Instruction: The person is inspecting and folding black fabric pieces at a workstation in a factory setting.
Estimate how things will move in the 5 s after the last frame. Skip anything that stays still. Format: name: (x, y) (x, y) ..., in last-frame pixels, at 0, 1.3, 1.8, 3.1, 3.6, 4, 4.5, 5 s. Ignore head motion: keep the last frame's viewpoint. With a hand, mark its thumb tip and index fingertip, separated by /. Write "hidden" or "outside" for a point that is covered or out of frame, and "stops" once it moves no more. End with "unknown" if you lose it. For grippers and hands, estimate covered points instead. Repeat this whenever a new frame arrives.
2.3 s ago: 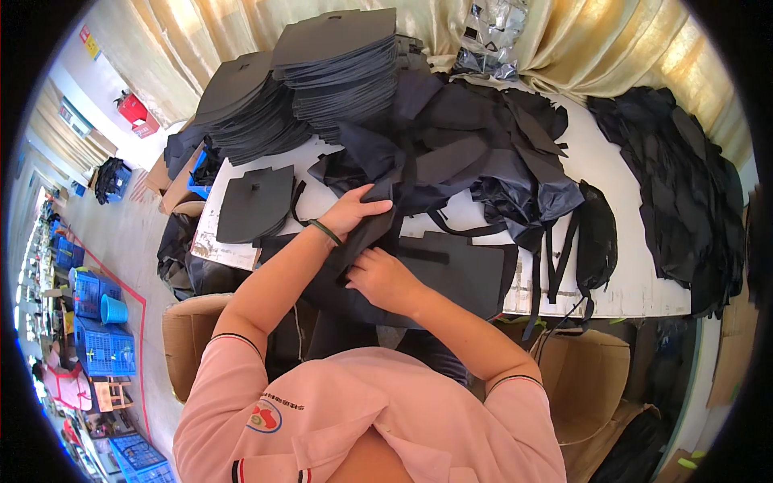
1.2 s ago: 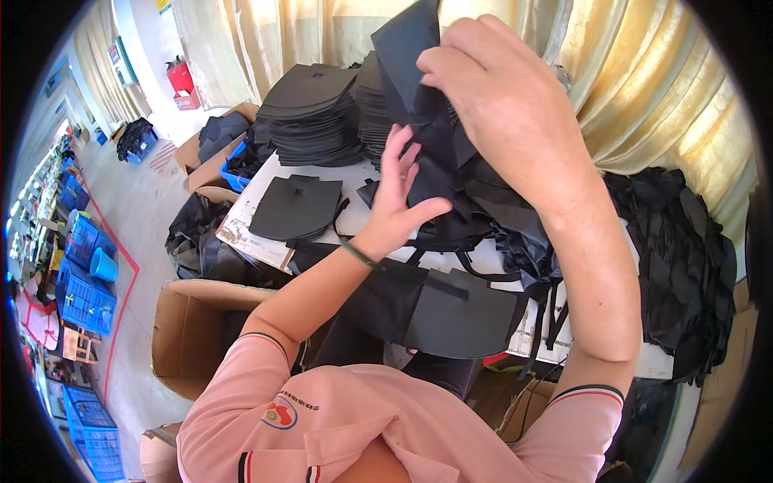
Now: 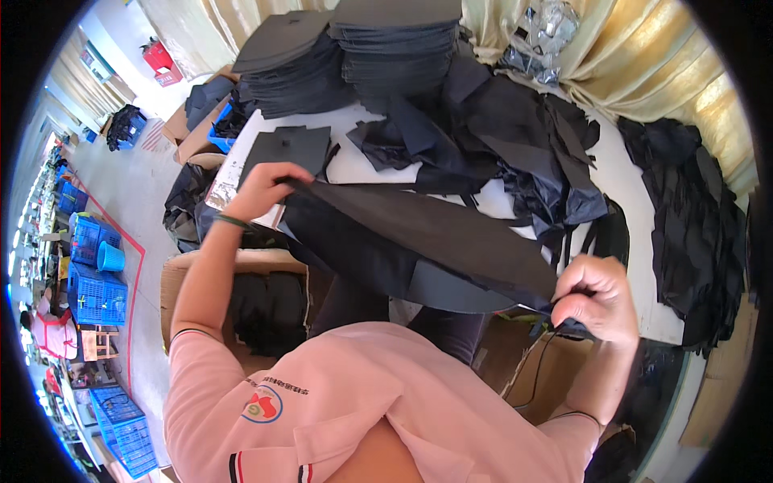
black fabric piece with strap: (417, 235) (390, 246) (360, 239) (398, 250) (487, 264) (466, 273) (376, 250) (385, 251)
dark gray panel with square hole: (287, 152) (287, 152) (287, 152) (360, 168) (409, 237) (398, 234) (455, 260) (461, 261)
left hand: (293, 193)/(306, 180) (288, 192)/(286, 189) (336, 172)/(329, 149) (313, 198)/(327, 169) (365, 241)/(381, 194) (395, 217)/(403, 207) (243, 175)/(244, 176) (434, 220)/(446, 202)
right hand: (547, 312)/(563, 300) (450, 289)/(453, 246) (388, 209)/(385, 199) (404, 183)/(405, 184) (404, 208)/(400, 202) (416, 222)/(405, 219) (476, 236)/(471, 214) (480, 245)/(479, 211)

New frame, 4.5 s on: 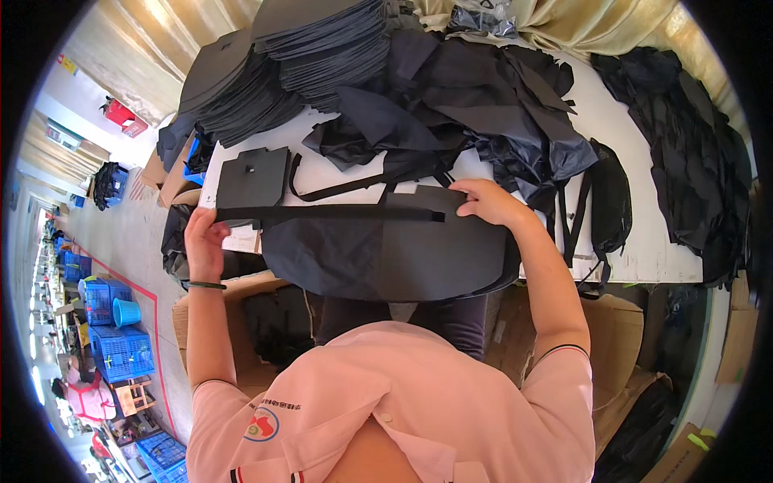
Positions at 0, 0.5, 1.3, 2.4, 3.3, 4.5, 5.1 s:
black fabric piece with strap: (417, 165) (417, 165) (417, 165) (359, 145) (352, 296) (375, 253) (351, 257)
left hand: (211, 212)/(213, 214) (407, 210)/(418, 187) (435, 230)/(453, 214) (332, 137)/(328, 85) (252, 240)/(251, 228) (253, 217)/(249, 222) (288, 193)/(275, 172)
right hand: (459, 214)/(450, 191) (463, 225)/(454, 189) (463, 224)/(456, 193) (426, 149)/(426, 136) (451, 341)/(455, 325) (441, 280)/(428, 231) (368, 211)/(364, 206)

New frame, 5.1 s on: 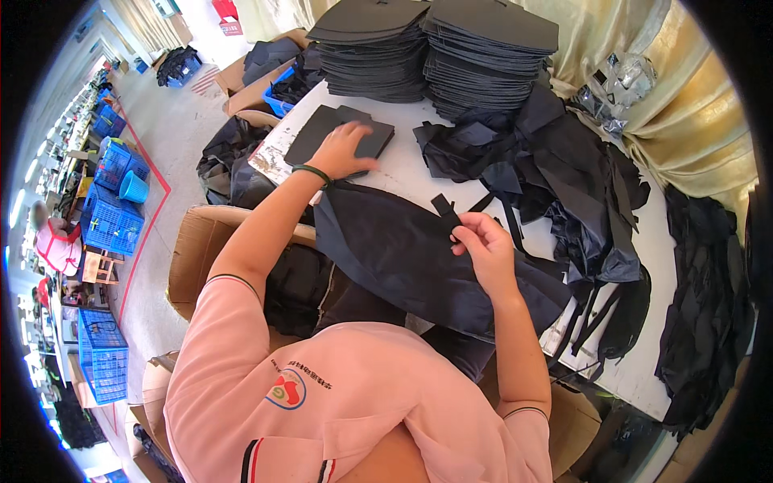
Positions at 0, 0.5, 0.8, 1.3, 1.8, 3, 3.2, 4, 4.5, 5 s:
black fabric piece with strap: (417, 260) (417, 259) (425, 260) (438, 272) (468, 296) (418, 262) stops
black fabric piece with strap: (469, 147) (469, 147) (469, 147) (469, 147) (469, 147) (469, 147) (469, 147) (477, 148) (461, 136) (350, 106)
dark gray panel with square hole: (336, 136) (341, 139) (363, 117) (463, 189) (457, 260) (516, 297) (516, 298) (511, 290) (506, 294) (506, 294)
left hand: (376, 169)/(374, 143) (349, 171)/(352, 150) (341, 141)/(350, 121) (386, 199)/(409, 178) (446, 226)/(451, 213) (486, 252)/(502, 237) (489, 270)/(511, 262) (498, 193)/(505, 176) (438, 125)/(433, 124) (352, 29)/(397, 39)
right hand: (455, 228)/(453, 222) (447, 231)/(446, 232) (453, 220)/(455, 218) (467, 211)/(468, 209) (471, 225)/(454, 218) (518, 277)/(524, 239) (518, 280)/(525, 243) (516, 275)/(532, 247) (509, 262)/(518, 245) (444, 186)/(466, 153)

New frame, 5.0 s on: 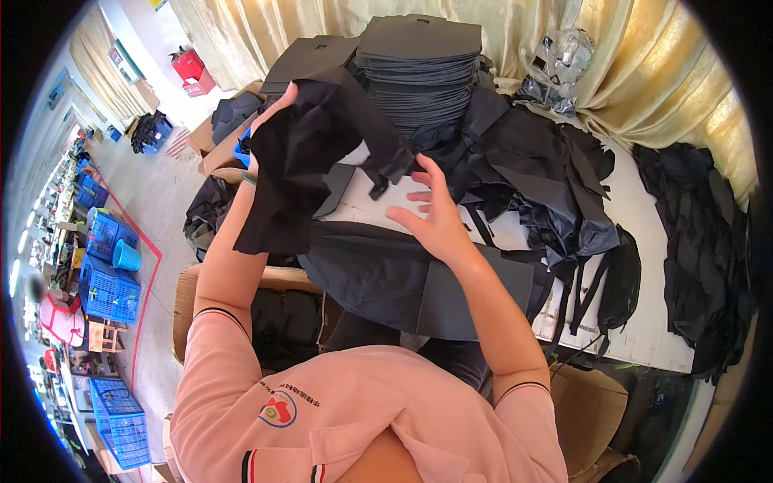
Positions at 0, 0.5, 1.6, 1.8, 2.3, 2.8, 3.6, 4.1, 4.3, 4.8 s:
black fabric piece with strap: (302, 151) (403, 181) (382, 302) (396, 297) (415, 281) (394, 273) (391, 276) stops
left hand: (286, 85)/(324, 85) (396, 180)/(393, 134) (280, 256)/(279, 246) (300, 259)/(291, 248) (333, 242)/(320, 232) (303, 218)/(303, 210) (325, 219)/(314, 196) (318, 216)/(315, 196) stops
right hand: (400, 204)/(414, 170) (434, 174)/(440, 139) (488, 360)/(493, 343) (503, 316)/(507, 301) (463, 322)/(462, 275) (464, 312)/(465, 266) (413, 238)/(412, 236) (398, 232)/(397, 233) (393, 234)/(393, 235) (392, 237)/(391, 237)

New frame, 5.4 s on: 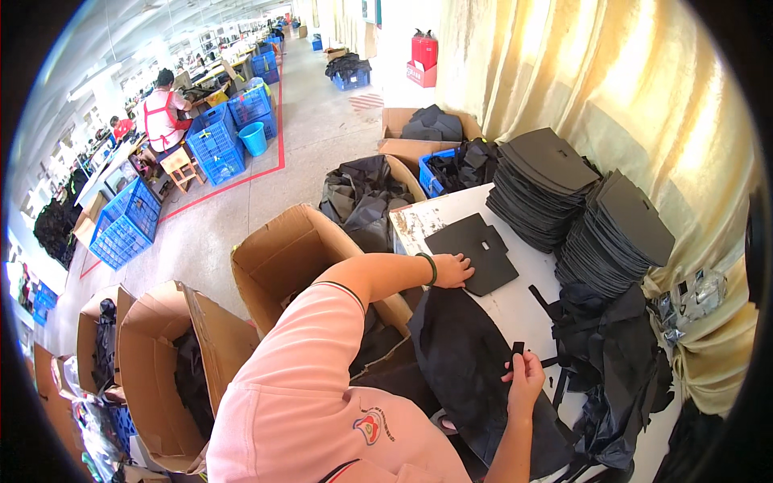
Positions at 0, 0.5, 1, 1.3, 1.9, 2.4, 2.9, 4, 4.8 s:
black fabric piece with strap: (473, 374) (472, 376) (494, 388) (493, 397) (512, 440) (468, 367) (472, 382) stops
black fabric piece with strap: hidden hidden hidden hidden (616, 431) (616, 431) (616, 431) (616, 431) (615, 379)
dark gray panel with square hole: (473, 254) (473, 254) (535, 295) (531, 344) (510, 387) (513, 423) (522, 430) (521, 433) (519, 438)
left hand: (460, 286)/(470, 270) (456, 283)/(469, 271) (486, 285)/(506, 274) (473, 333)/(503, 328) (521, 363)/(531, 362) (445, 244)/(445, 246) (526, 381)/(542, 375) (474, 438)/(519, 432) (596, 378)/(614, 339)
right hand: (518, 355)/(515, 353) (516, 356)/(514, 353) (549, 338)/(549, 338) (540, 347)/(540, 348) (526, 387)/(519, 373) (534, 417)/(545, 396) (537, 429)/(558, 403) (591, 434)/(612, 429) (654, 347)/(664, 320)

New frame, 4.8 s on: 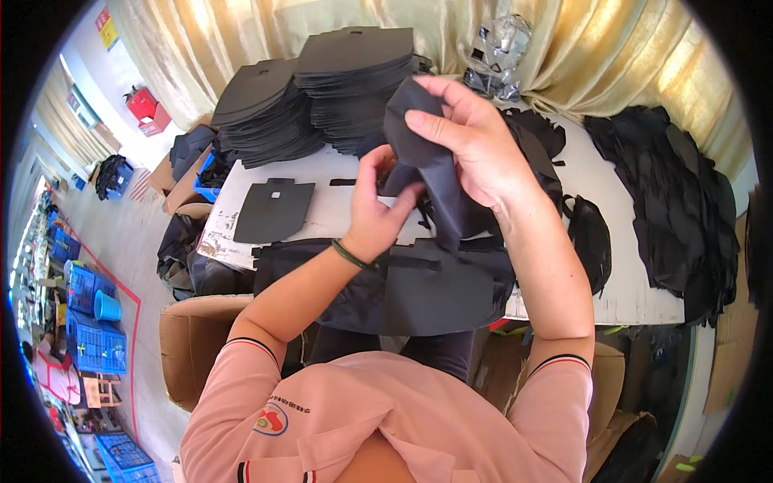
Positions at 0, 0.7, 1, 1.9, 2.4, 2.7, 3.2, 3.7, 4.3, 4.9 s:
black fabric piece with strap: (437, 175) (381, 192) (414, 201) (382, 286) (376, 285) (373, 283) (362, 283) (366, 296) (367, 290) (365, 286)
left hand: (423, 192)/(399, 150) (363, 145)/(368, 125) (389, 206)/(386, 183) (289, 269)/(282, 252) (293, 260)/(288, 242) (271, 258)/(271, 250) (257, 239)/(253, 233) (341, 250)/(347, 225) (344, 272)/(347, 236) (294, 299)/(280, 293)
right hand: (416, 116)/(411, 87) (412, 168)/(374, 150) (446, 140)/(421, 123) (512, 268)/(518, 273) (460, 282)/(469, 255) (423, 321)/(418, 277) (426, 319)/(422, 276) (344, 249)/(340, 223) (362, 246)/(363, 242) (382, 248)/(383, 248)

